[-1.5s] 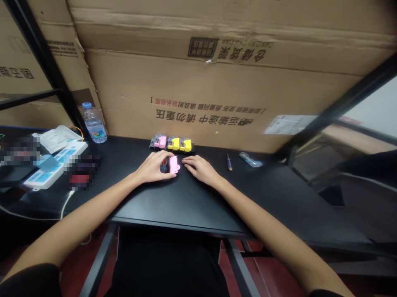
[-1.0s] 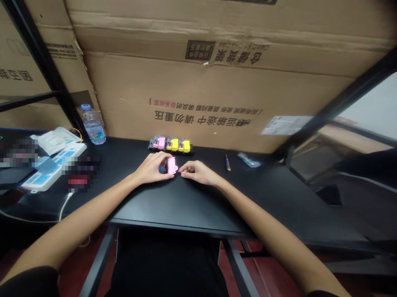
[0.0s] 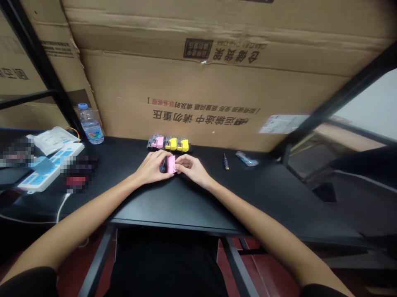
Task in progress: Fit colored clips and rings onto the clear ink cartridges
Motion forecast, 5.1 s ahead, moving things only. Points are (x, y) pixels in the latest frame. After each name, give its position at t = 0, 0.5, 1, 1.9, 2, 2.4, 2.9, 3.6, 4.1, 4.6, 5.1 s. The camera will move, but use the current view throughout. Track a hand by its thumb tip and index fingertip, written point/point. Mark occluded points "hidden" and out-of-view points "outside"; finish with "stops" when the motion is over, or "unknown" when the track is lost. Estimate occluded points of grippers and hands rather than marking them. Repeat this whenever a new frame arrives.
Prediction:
pink plastic clip: (171, 164) (170, 162) (171, 164) (173, 164) (174, 164) (173, 166) (175, 169) (181, 163) stops
left hand: (173, 173)/(173, 157) (173, 172)/(173, 154) (174, 174)/(175, 156) (171, 163)/(173, 156) (170, 162)/(172, 157) (174, 168)/(173, 163) (171, 167)/(172, 164) (161, 170)/(160, 152) (167, 171)/(167, 153) (168, 169)/(171, 149) (170, 169)/(172, 154)
right hand: (174, 166)/(176, 164) (179, 160)/(178, 159) (175, 167)/(173, 160) (176, 167)/(176, 159) (177, 166)/(177, 157) (177, 165)/(177, 158) (177, 162)/(172, 161) (178, 164)/(176, 158) stops

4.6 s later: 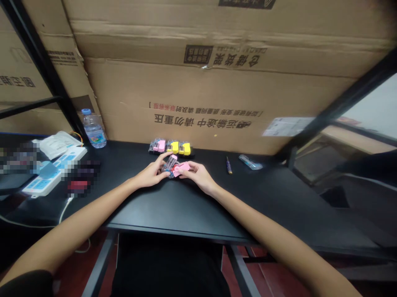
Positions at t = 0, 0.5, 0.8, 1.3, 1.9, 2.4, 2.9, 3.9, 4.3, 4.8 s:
clear ink cartridge: (169, 167) (170, 166) (170, 165) (170, 166) (175, 170) (179, 177) (176, 161) (168, 159) (168, 159) (172, 167)
pink plastic clip: (182, 169) (182, 169) (182, 170) (182, 170) (182, 171) (182, 174) (179, 165) (171, 163) (170, 163) (171, 172)
small pink ring: hidden hidden hidden hidden hidden hidden (166, 188) (164, 191) (169, 181) (176, 169)
left hand: (169, 174)/(173, 154) (172, 174)/(174, 158) (173, 174)/(174, 158) (173, 175)/(174, 158) (175, 179)/(178, 160) (172, 174)/(179, 166) (175, 170)/(173, 170) (168, 163)/(164, 165) (169, 163)/(164, 166) (170, 167)/(171, 167)
right hand: (178, 171)/(177, 166) (177, 171)/(178, 168) (178, 170)/(178, 168) (177, 171)/(179, 169) (178, 170)/(176, 167) (179, 167)/(178, 166) (176, 172)/(174, 169) (165, 190)/(164, 183) (171, 186)/(165, 187) (179, 170)/(175, 169)

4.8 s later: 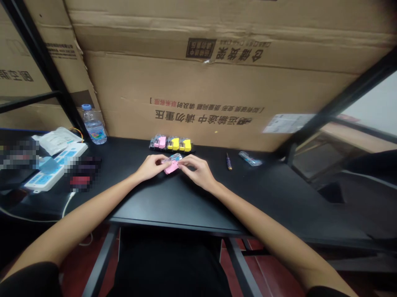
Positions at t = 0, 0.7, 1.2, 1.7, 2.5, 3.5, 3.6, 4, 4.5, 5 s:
pink plastic clip: (172, 167) (171, 171) (171, 171) (173, 171) (174, 170) (176, 168) (179, 167) (185, 163) stops
left hand: (171, 162)/(172, 163) (172, 166)/(174, 166) (174, 167)/(175, 166) (174, 166)/(174, 166) (173, 167)/(174, 165) (177, 175)/(177, 159) (177, 174)/(176, 160) (178, 176)/(174, 171) (178, 176)/(177, 149) (178, 176)/(177, 151)
right hand: (180, 165)/(176, 164) (179, 173)/(173, 173) (177, 171)/(174, 170) (176, 168)/(176, 168) (177, 167)/(177, 158) (179, 164)/(181, 157) stops

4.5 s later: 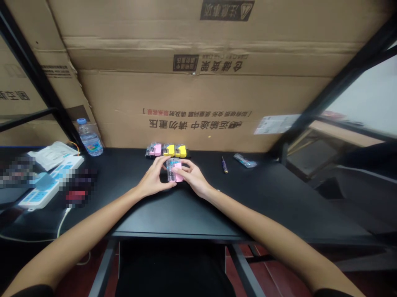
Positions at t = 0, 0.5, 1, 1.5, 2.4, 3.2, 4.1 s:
clear ink cartridge: (174, 169) (174, 170) (172, 171) (172, 172) (169, 167) (171, 164) (180, 150)
pink plastic clip: (178, 172) (178, 172) (177, 174) (177, 175) (174, 169) (175, 164) (182, 151)
left hand: (174, 183)/(172, 157) (175, 183)/(172, 159) (177, 186)/(172, 159) (176, 185)/(173, 160) (176, 178)/(169, 156) (175, 174)/(168, 151) (158, 163)/(151, 147)
right hand: (174, 169)/(177, 162) (174, 170)/(177, 162) (172, 170)/(175, 163) (173, 171)/(173, 164) (174, 167)/(172, 162) (173, 170)/(174, 177) (183, 152)/(180, 158)

